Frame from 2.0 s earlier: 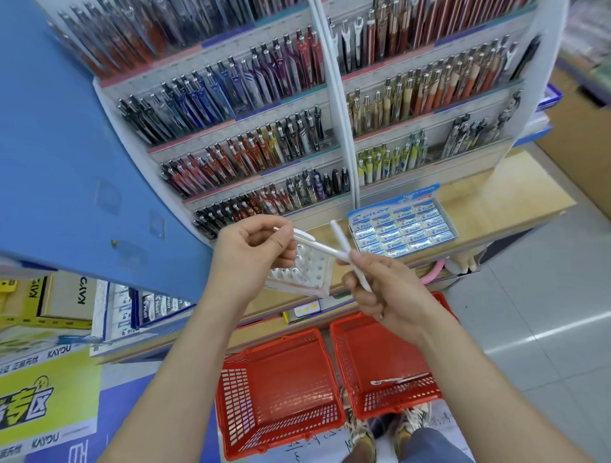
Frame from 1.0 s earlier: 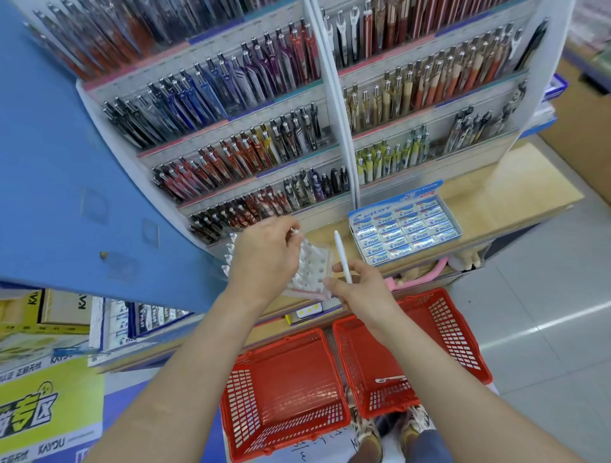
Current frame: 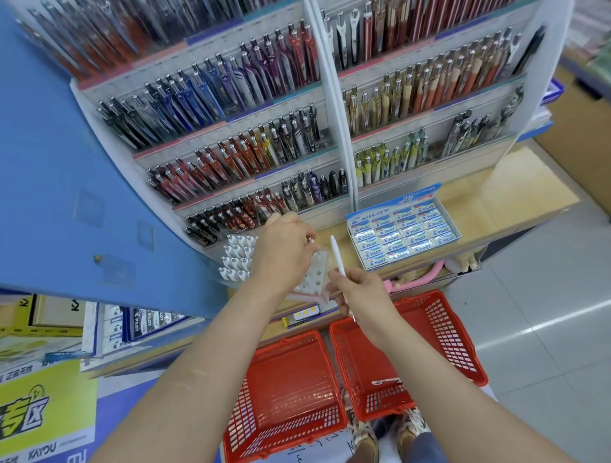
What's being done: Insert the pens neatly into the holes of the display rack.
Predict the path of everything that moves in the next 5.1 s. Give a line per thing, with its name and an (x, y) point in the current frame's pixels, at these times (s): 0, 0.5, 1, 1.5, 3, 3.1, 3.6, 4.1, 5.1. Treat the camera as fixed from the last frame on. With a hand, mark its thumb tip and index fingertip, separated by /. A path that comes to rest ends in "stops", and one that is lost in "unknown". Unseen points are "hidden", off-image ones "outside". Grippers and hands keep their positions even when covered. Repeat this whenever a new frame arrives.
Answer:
white retractable pen: (342, 273) (360, 253) (286, 252) (301, 251) hidden hidden hidden hidden hidden
white retractable pen: (388, 381) (388, 381) (388, 381) (388, 381) (388, 381) (388, 381) (388, 381) (390, 376) (397, 356)
white retractable pen: (421, 389) (421, 389) (421, 389) (421, 389) (421, 389) (421, 389) (421, 389) (402, 374) (432, 360)
left hand: (320, 238)/(315, 232) (325, 269)/(330, 270) (261, 236)/(267, 232) (306, 254)/(302, 252) (326, 317)/(338, 309) (342, 348)/(353, 344) (382, 374)/(384, 374) (380, 374)/(379, 370) (394, 354)/(395, 353)
right hand: (328, 274)/(327, 280) (352, 254)/(352, 247) (342, 267)/(343, 266) (319, 282)/(324, 277) (436, 333)/(431, 331) (460, 356)/(455, 352) (434, 366)/(430, 364) (404, 373)/(405, 375) (417, 357)/(416, 357)

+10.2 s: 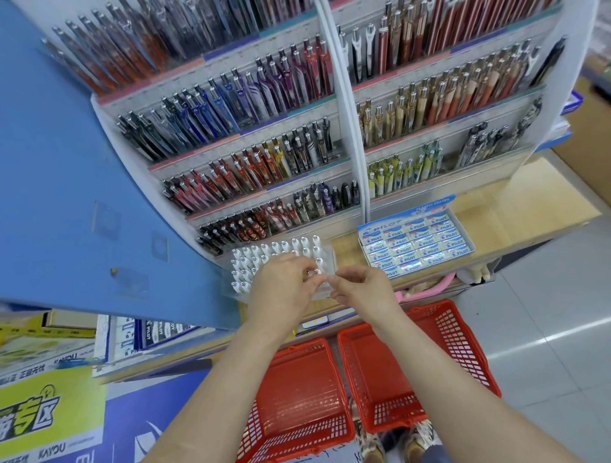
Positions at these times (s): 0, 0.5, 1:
left hand: (326, 268)/(318, 262) (235, 278)/(228, 254) (233, 278)/(230, 253)
right hand: (328, 277)/(334, 277) (336, 267)/(327, 271) (339, 263)/(338, 274)

